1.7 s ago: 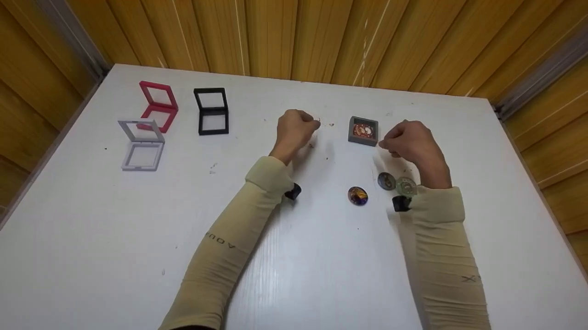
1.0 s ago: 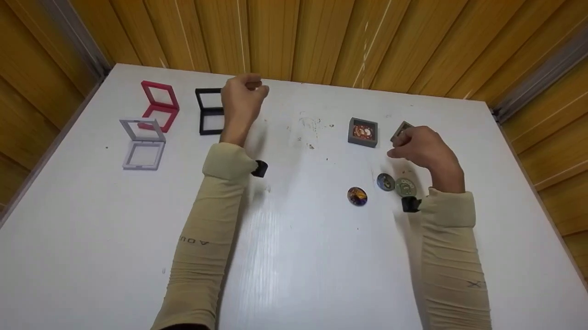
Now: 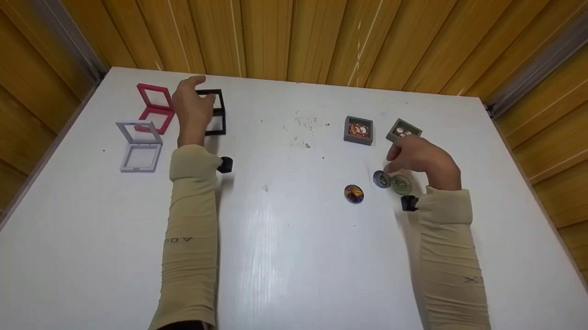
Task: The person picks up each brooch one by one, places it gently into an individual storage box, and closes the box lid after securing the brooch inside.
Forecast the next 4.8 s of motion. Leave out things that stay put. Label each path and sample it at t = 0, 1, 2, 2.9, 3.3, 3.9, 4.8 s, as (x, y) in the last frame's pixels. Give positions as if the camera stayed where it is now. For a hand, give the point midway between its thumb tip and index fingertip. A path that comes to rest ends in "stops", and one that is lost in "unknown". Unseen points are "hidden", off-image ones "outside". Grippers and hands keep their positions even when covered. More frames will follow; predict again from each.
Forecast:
black hinged display box: (213, 112) (212, 113) (220, 116) (242, 120) (254, 124) (272, 130) (299, 141)
round blue brooch: (381, 179) (381, 177) (380, 175) (375, 164) (371, 157) (364, 151) (358, 148)
left hand: (213, 87) (204, 95) (210, 98) (233, 103) (245, 107) (267, 115) (293, 126)
right hand: (391, 169) (385, 180) (386, 171) (384, 160) (382, 154) (375, 149) (369, 145)

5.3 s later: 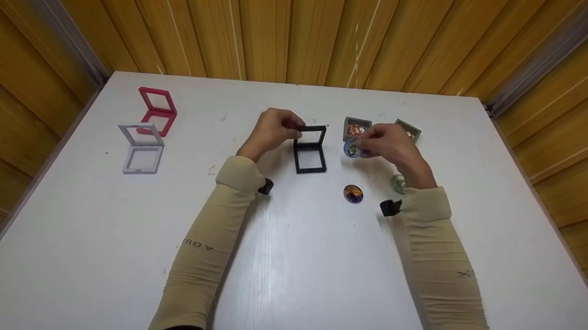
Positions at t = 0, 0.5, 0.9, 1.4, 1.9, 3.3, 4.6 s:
black hinged display box: (310, 148) (318, 153) (322, 155) stops
round blue brooch: (352, 148) (340, 151) (332, 155) (326, 161) (323, 165) stops
left hand: (307, 134) (317, 138) (321, 139) stops
right hand: (363, 145) (350, 148) (342, 152) (335, 157) (333, 161) (333, 163) (345, 163)

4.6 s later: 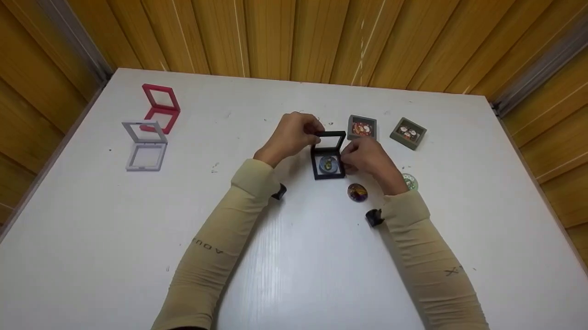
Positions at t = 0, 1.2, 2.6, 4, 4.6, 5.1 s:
left hand: (326, 139) (326, 146) (322, 166) (318, 160) stops

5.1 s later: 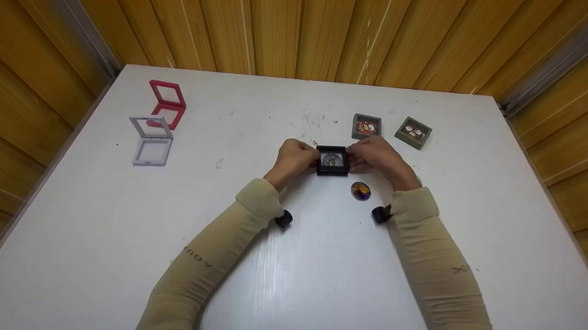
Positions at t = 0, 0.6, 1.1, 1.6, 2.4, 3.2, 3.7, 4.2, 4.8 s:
black hinged display box: (333, 160) (332, 161) (332, 161) (332, 161) (332, 160) (325, 144) (324, 135) (324, 127) (324, 124)
round blue brooch: (333, 161) (333, 161) (333, 161) (333, 161) (332, 161) (325, 144) (324, 135) (324, 128) (323, 124)
left hand: (322, 159) (323, 161) (323, 161) (323, 161) (323, 160) (317, 144) (314, 135) (314, 124) (314, 122)
right hand: (352, 156) (351, 158) (351, 159) (351, 159) (350, 158) (346, 143) (344, 129) (343, 122) (344, 118)

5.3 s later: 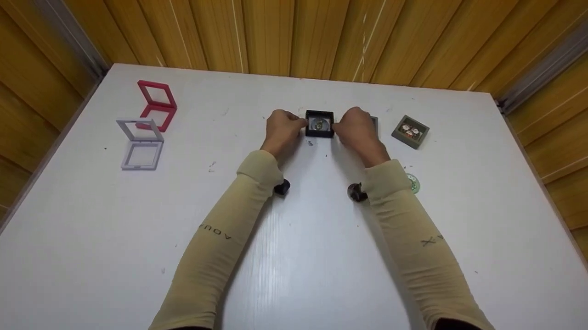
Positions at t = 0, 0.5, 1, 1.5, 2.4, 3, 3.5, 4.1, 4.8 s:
lavender hinged display box: (141, 144) (141, 144) (141, 144) (141, 144) (142, 145) (145, 144) (155, 144) (183, 142) (208, 145)
round green brooch: (412, 183) (412, 183) (412, 183) (412, 183) (407, 185) (406, 184) (404, 182) (396, 174) (383, 170)
left hand: (309, 126) (281, 127) (223, 102) (155, 93) (136, 120) (138, 123) (146, 123) (171, 122) (200, 125)
right hand: (343, 133) (375, 147) (400, 163) (424, 175) (413, 184) (410, 183) (410, 176) (406, 167) (393, 163)

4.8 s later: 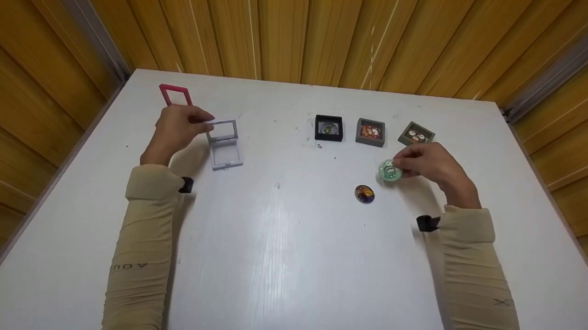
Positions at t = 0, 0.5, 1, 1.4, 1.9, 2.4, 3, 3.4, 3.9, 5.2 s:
lavender hinged display box: (224, 144) (243, 148) (260, 154) (274, 159) (289, 164) (306, 170) (319, 177) (324, 181) stops
round green brooch: (390, 171) (384, 169) (379, 167) (371, 165) (357, 166) (345, 171) (331, 182) (326, 188) stops
left hand: (217, 126) (238, 130) (257, 137) (271, 142) (286, 147) (304, 152) (318, 159) (322, 163) stops
right hand: (399, 165) (393, 164) (388, 163) (382, 160) (367, 161) (355, 165) (339, 175) (335, 181) (334, 183) (343, 182)

